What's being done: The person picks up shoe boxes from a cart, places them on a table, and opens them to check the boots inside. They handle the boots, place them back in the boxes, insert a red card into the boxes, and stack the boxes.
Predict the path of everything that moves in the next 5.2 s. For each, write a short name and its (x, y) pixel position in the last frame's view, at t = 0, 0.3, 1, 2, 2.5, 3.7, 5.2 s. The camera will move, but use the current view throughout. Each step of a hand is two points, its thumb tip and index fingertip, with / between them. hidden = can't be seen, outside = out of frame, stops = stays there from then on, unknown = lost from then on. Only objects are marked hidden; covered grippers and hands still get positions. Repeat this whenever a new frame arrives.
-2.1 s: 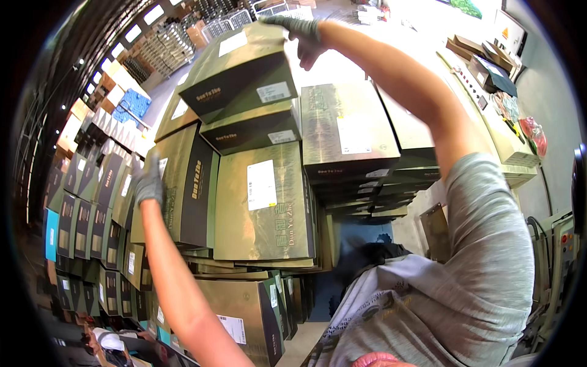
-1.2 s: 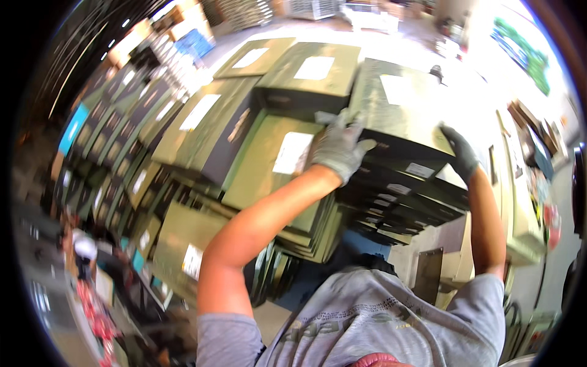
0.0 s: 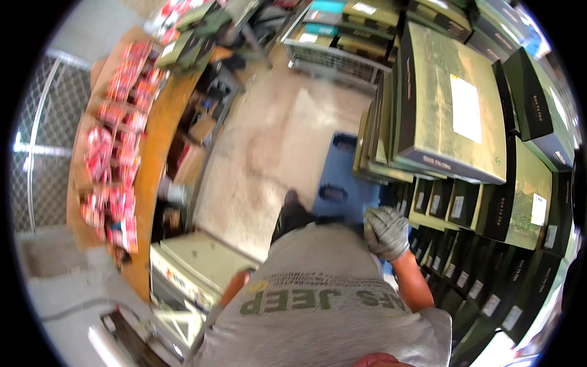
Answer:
stack of three green and black shoe boxes: hidden outside outside outside outside outside (139, 42)
left hand: (266, 268)/(258, 268) (234, 217)/(227, 219) (240, 83)/(237, 83) outside outside outside (153, 78)/(158, 73)
right hand: (371, 225)/(369, 216) (304, 154)/(305, 148) (299, 37)/(305, 36) outside outside outside (177, 56)/(183, 52)

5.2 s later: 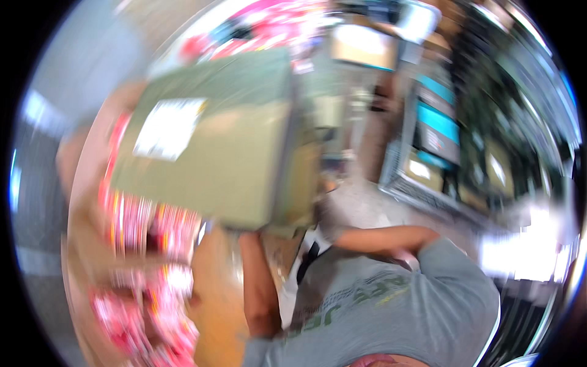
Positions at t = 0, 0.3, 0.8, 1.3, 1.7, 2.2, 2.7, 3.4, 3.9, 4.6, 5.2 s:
stack of three green and black shoe boxes: (220, 142) (258, 146) (276, 171) stops
olive and black shoe box: (529, 200) (529, 200) (529, 200) (529, 200) (529, 200) (523, 207) (512, 200) (487, 184) (482, 155) (187, 117) (164, 144)
olive shoe box with white label and hinged lid: (542, 186) (542, 186) (542, 186) (542, 186) (542, 186) (539, 189) (542, 193) (533, 175) (498, 12) (111, 42) (56, 196)
left hand: (224, 209)/(229, 194) (236, 215)/(246, 204) (350, 223)/(354, 231) (431, 196)/(438, 200) (505, 177)/(503, 191) (522, 169)/(515, 173) (531, 176)/(520, 175) (517, 228)/(524, 182) unknown
right hand: (311, 204)/(311, 186) (316, 204)/(327, 183) (418, 242)/(416, 239) (464, 245)/(460, 244) (529, 230)/(527, 228) (531, 225)/(525, 220) (533, 214)/(527, 211) (508, 172)/(506, 165) (494, 70)/(478, 59) (302, 83)/(276, 47) unknown

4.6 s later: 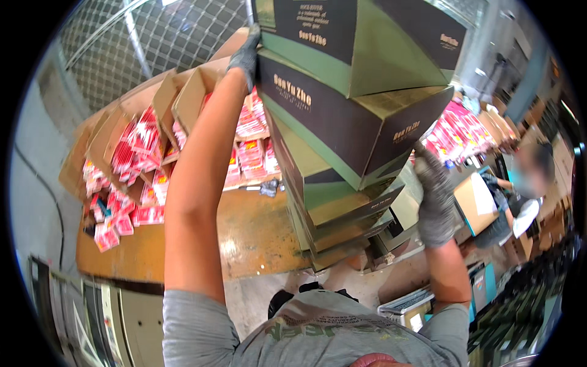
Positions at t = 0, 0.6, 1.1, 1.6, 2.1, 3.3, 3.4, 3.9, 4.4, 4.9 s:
olive and black shoe box: (353, 124) (331, 121) stops
olive shoe box with white label and hinged lid: (358, 41) (245, 59) (183, 210) (222, 255) (229, 256) (220, 243) (220, 243) (226, 250) (234, 255) (228, 253)
left hand: (253, 26)/(268, 38) (178, 30)/(195, 15) (136, 213)/(157, 202) (206, 277)/(199, 268) (235, 232)/(240, 213) (204, 247)/(202, 253) (198, 250)/(197, 256) (198, 256)/(200, 263) (206, 207)/(202, 202) (199, 215)/(187, 206)
right hand: (415, 171)/(422, 142) outside (209, 266)/(205, 250) (246, 289)/(240, 278) (251, 271)/(255, 270) (236, 259)/(244, 252) (238, 263)/(244, 261) (242, 265)/(252, 260) (247, 267)/(254, 264) (241, 262)/(250, 259)

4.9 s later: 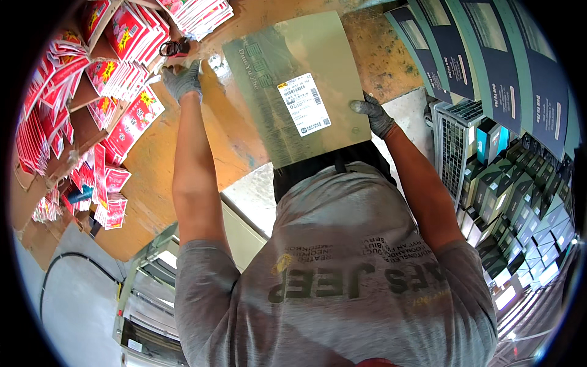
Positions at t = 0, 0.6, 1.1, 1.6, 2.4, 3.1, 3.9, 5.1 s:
olive shoe box with white label and hinged lid: (298, 90) (295, 88) (298, 89) (309, 133) (245, 126) (256, 135) stops
tan suede boot: hidden hidden hidden hidden (275, 116) (275, 116) (320, 72) (354, 46)
tan suede boot: hidden hidden hidden hidden (262, 93) (262, 93) (262, 93) (283, 103)
white tissue paper: hidden hidden hidden hidden (245, 130) (204, 145) (212, 141) (207, 148)
left hand: (198, 59)/(167, 65) (277, 148)/(271, 137) (294, 158)/(268, 133) (271, 189)/(302, 195) (152, 202)/(136, 202) (206, 186)/(206, 183) (254, 151)/(211, 148) (253, 153)/(215, 147)
right hand: (354, 105)/(343, 87) (351, 104)/(340, 82) (350, 104)/(337, 81) (361, 68)/(332, 75) (304, 109)/(305, 89) (319, 124)/(318, 110) (369, 124)/(355, 108) (262, 113)/(250, 113)

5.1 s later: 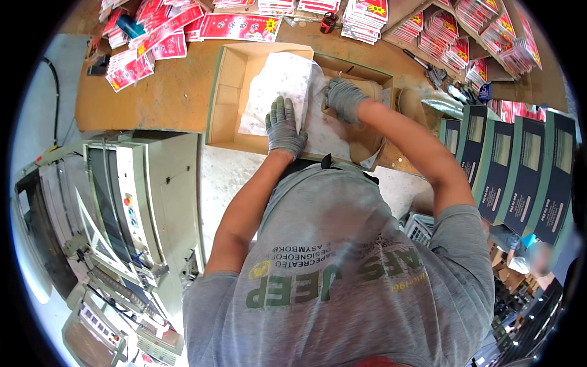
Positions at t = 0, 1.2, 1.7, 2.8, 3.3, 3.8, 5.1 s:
tan suede boot: (415, 108) (415, 108) (415, 108) (415, 108) (415, 108) (415, 108) (380, 121)
tan suede boot: (360, 115) (395, 89) (443, 102) (515, 62) (383, 36) (320, 104) (381, 117)
white tissue paper: (278, 95) (309, 97) stops
left hand: (303, 130)/(286, 99) (348, 77)/(355, 65) (362, 29)/(378, 9) unknown
right hand: (340, 110)/(332, 102) (408, 120)/(408, 105) (431, 119)/(420, 119) (492, 182)/(534, 78) (450, 110)/(441, 88) (443, 106)/(448, 93) (408, 130)/(407, 114)

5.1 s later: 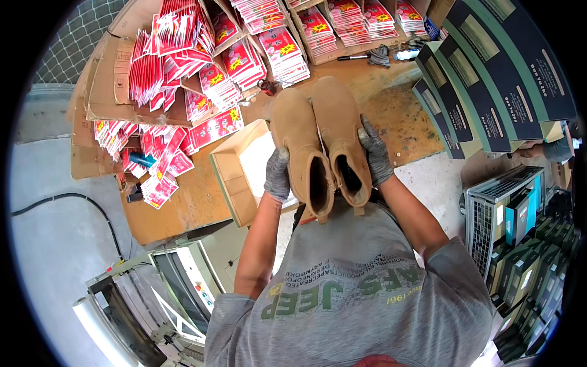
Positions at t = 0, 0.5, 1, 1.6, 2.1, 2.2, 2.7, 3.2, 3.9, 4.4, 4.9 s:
tan suede boot: (341, 138) (351, 140) (387, 132) (389, 125) (388, 117) (380, 111) (371, 119) (268, 97) (166, 117) (188, 111) (203, 105)
tan suede boot: (301, 147) (314, 138) (311, 156) (281, 131) (281, 131) (281, 131) (281, 131) hidden hidden hidden hidden
white tissue paper: (260, 163) (260, 163) (260, 163) (282, 159) (291, 164) stops
left hand: (283, 150)/(295, 139) (293, 143)/(306, 136) (298, 155)/(278, 151) (289, 156)/(270, 151) (376, 163)/(370, 149) (390, 159)/(377, 145) (356, 142)/(349, 134) (244, 98)/(266, 79) (170, 111)/(206, 72) (193, 101)/(223, 70) (198, 98)/(216, 72)
right hand: (360, 130)/(358, 115) (370, 132)/(369, 119) (411, 133)/(411, 133) (368, 148)/(389, 134) (421, 122)/(408, 118) (418, 129)/(404, 122) (408, 139)/(395, 129) (302, 179)/(299, 146) (273, 129)/(257, 69) (288, 127)/(275, 70) (252, 129)/(267, 63)

